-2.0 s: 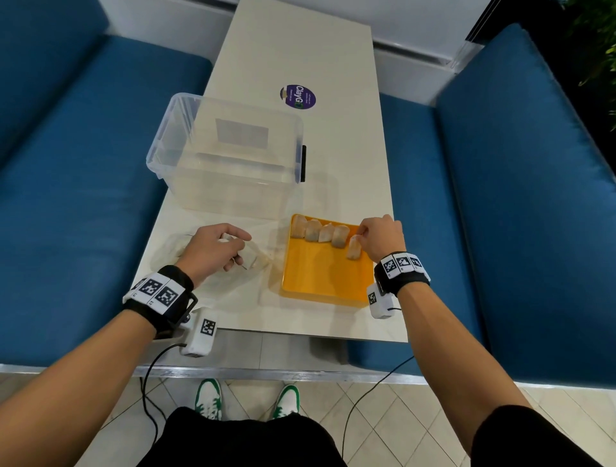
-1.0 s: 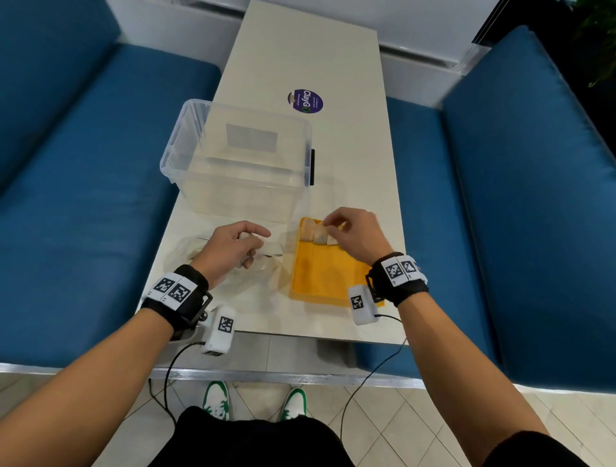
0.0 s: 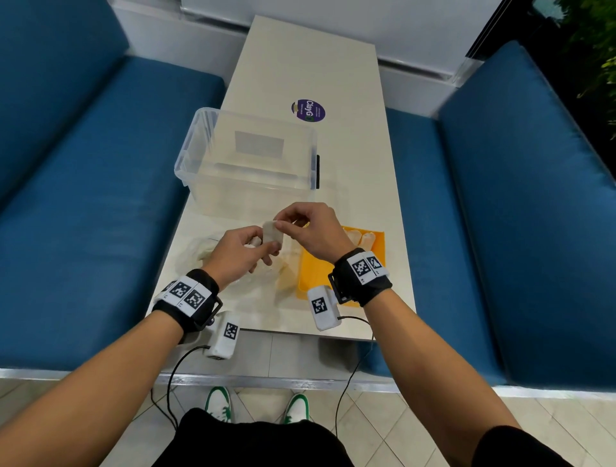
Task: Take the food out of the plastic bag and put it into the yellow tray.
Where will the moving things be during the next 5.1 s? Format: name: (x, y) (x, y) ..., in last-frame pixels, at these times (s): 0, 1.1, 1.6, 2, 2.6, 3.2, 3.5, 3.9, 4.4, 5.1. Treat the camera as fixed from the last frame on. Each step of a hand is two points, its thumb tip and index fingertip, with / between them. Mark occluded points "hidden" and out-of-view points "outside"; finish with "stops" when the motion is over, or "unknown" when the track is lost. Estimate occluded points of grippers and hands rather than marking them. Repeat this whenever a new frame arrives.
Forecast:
small pale food sachet: (271, 232) (312, 242) stops
small pale food sachet: hidden hidden hidden (260, 238) (258, 233) (262, 235) (262, 236) (308, 224) (324, 253) (326, 241)
left hand: (277, 244)/(274, 246) (254, 244)/(254, 246) (253, 250)/(260, 240) (269, 247)/(267, 226) (270, 230)/(270, 240) (261, 242)/(265, 238) (261, 241)/(263, 240) (257, 249)/(264, 236) (246, 254)/(257, 236) (250, 254)/(257, 235)
right hand: (279, 222)/(279, 222) (319, 233)/(316, 233) (321, 223)/(320, 223) (270, 232)/(270, 227) (275, 227)/(276, 228) (265, 225)/(267, 224) (265, 224)/(265, 222) (315, 214)/(314, 214) (330, 247)/(327, 248) (337, 229)/(337, 228)

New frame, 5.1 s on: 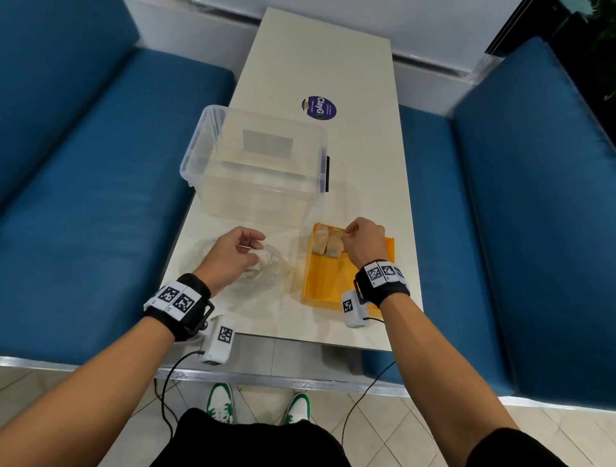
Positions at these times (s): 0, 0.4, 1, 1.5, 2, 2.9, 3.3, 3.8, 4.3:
clear plastic bag: (262, 269) (262, 269) (262, 269) (262, 269) (262, 269) (262, 269) (262, 269) (253, 273) (238, 270)
small pale food sachet: hidden (268, 245) (268, 252) (340, 262) (348, 258) hidden hidden (347, 249) (347, 249)
left hand: (255, 259)/(263, 239) (270, 247)/(269, 228) (274, 257)/(275, 260) (255, 259)/(263, 255) (248, 253)/(258, 249) (248, 253)/(257, 247) (245, 252)/(254, 247) (244, 267)/(240, 255) (247, 272)/(242, 254)
right hand: (345, 234)/(346, 233) (271, 245)/(279, 249) (272, 237)/(273, 237) (345, 251)/(343, 252) (357, 246)/(353, 249) (333, 241)/(336, 237) (338, 233)/(341, 234) (260, 248)/(262, 247) (249, 276)/(256, 265)

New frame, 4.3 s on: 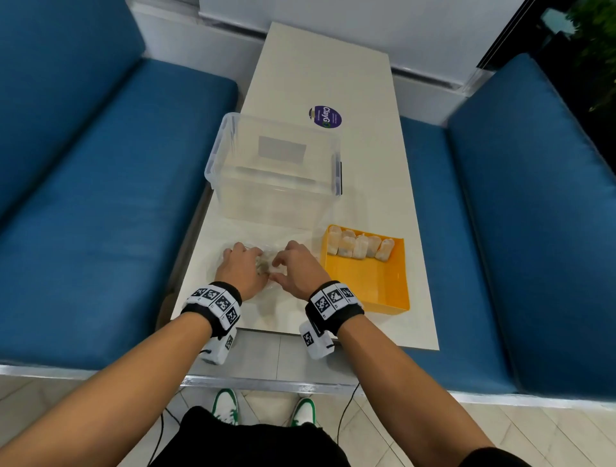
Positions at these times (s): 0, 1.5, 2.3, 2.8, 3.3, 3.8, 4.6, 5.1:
bunch of pale food sachets: hidden (253, 255) (262, 246) (258, 247) (262, 252) (261, 258) (260, 264) (252, 266)
left hand: (266, 271)/(260, 254) (259, 264)/(257, 251) (264, 256)/(272, 250) (260, 256)/(268, 247) (258, 258)/(268, 246) (264, 241)/(264, 257) (265, 242)/(277, 246) (261, 246)/(278, 251)
right hand: (270, 274)/(275, 264) (287, 270)/(284, 251) (269, 251)/(270, 241) (272, 253)/(269, 240) (274, 251)/(279, 246) (267, 259)/(270, 252) (266, 258)/(269, 246) (279, 245)/(280, 243)

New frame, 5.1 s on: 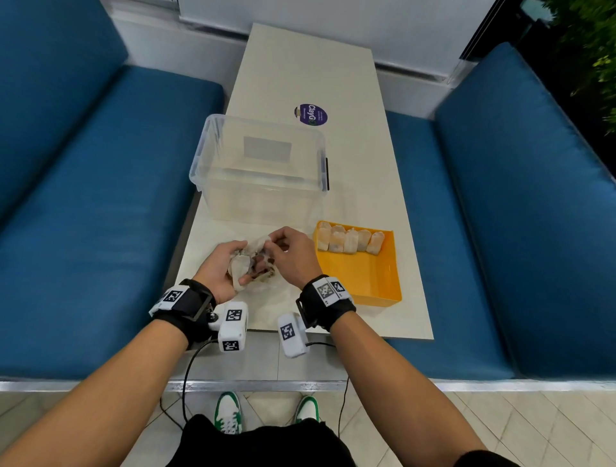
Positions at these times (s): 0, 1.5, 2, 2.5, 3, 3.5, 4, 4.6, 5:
bunch of pale food sachets: (242, 266) (242, 249) (233, 245) (234, 249) (239, 252) (233, 266) (230, 258) (230, 254) (231, 248)
left hand: (250, 245)/(266, 249) (260, 250)/(247, 258) (252, 244)/(238, 260) (254, 254)/(239, 262) (255, 262)/(240, 268) (247, 247)/(243, 258) (247, 264)/(241, 257) (250, 259)/(246, 254) (248, 254)/(247, 247)
right hand: (267, 243)/(269, 241) (262, 259)/(255, 259) (247, 267)/(253, 248) (257, 253)/(256, 251) (263, 244)/(259, 243) (263, 248)/(260, 246) (261, 248)/(261, 246) (259, 243)/(261, 245) (264, 245)/(263, 243)

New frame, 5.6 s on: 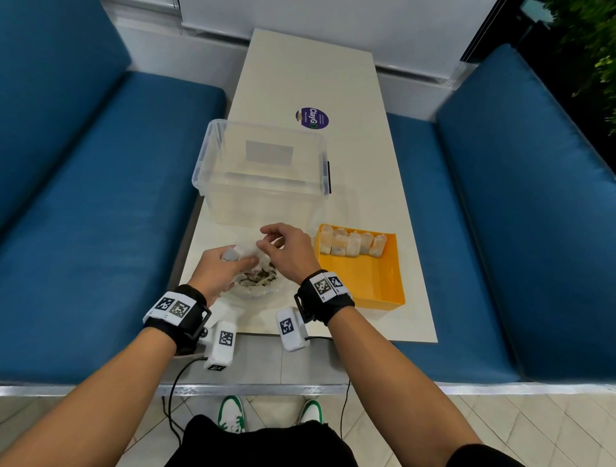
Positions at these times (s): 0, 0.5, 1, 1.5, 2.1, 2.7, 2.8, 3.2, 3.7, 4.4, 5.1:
small pale food sachet: (252, 250) (254, 250) (255, 255) (353, 252) (367, 250) (371, 247) (371, 247) (371, 247) (371, 247) (371, 247) hidden
small pale food sachet: hidden hidden hidden hidden hidden hidden hidden (261, 247) (259, 247) (346, 280) (367, 252)
bunch of pale food sachets: (232, 255) (233, 256) (237, 260) (241, 252) (240, 254) (251, 255) (254, 254) (240, 257) (238, 258) (242, 259) (242, 254)
left hand: (259, 256)/(252, 257) (262, 260)/(252, 262) (265, 267)/(256, 269) (264, 244)/(254, 258) (261, 253)/(256, 256) (272, 261)/(269, 264) (274, 260)/(269, 258) (267, 250)/(262, 259) (265, 252)/(261, 261) (265, 251)/(266, 257) (264, 249)/(266, 256)
right hand: (261, 241)/(263, 232) (266, 235)/(266, 238) (265, 249)/(267, 247) (356, 242)/(358, 242) (374, 236)/(372, 238) (321, 230)/(319, 229) (289, 239)/(290, 236) (269, 238)/(269, 238) (269, 239)/(267, 237) (348, 269)/(349, 270) (380, 243)/(374, 245)

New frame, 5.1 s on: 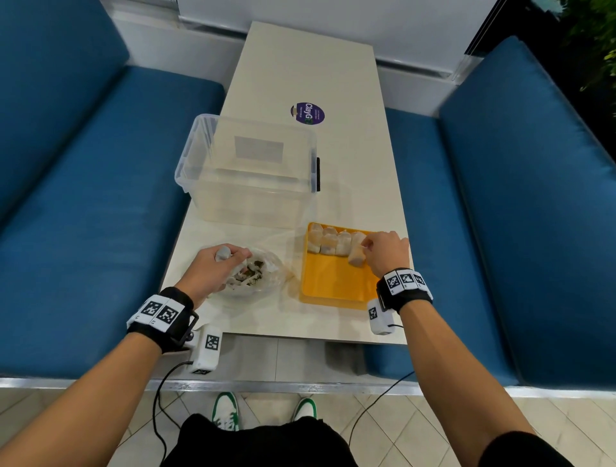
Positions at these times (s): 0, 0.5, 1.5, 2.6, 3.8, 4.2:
small pale food sachet: hidden hidden (248, 254) (371, 271) hidden (369, 252)
bunch of pale food sachets: (223, 253) (223, 254) (236, 252) (231, 254) (238, 255) (236, 258)
left hand: (246, 248)/(249, 255) (245, 248)/(248, 253) (261, 253)/(256, 254) (251, 252)/(253, 258) (251, 264)/(255, 257) (256, 262)/(254, 269)
right hand: (370, 243)/(364, 244) (369, 236)/(363, 238) (261, 247)/(265, 250) (371, 263)/(370, 263) (355, 230)/(353, 230) (250, 258)/(237, 240)

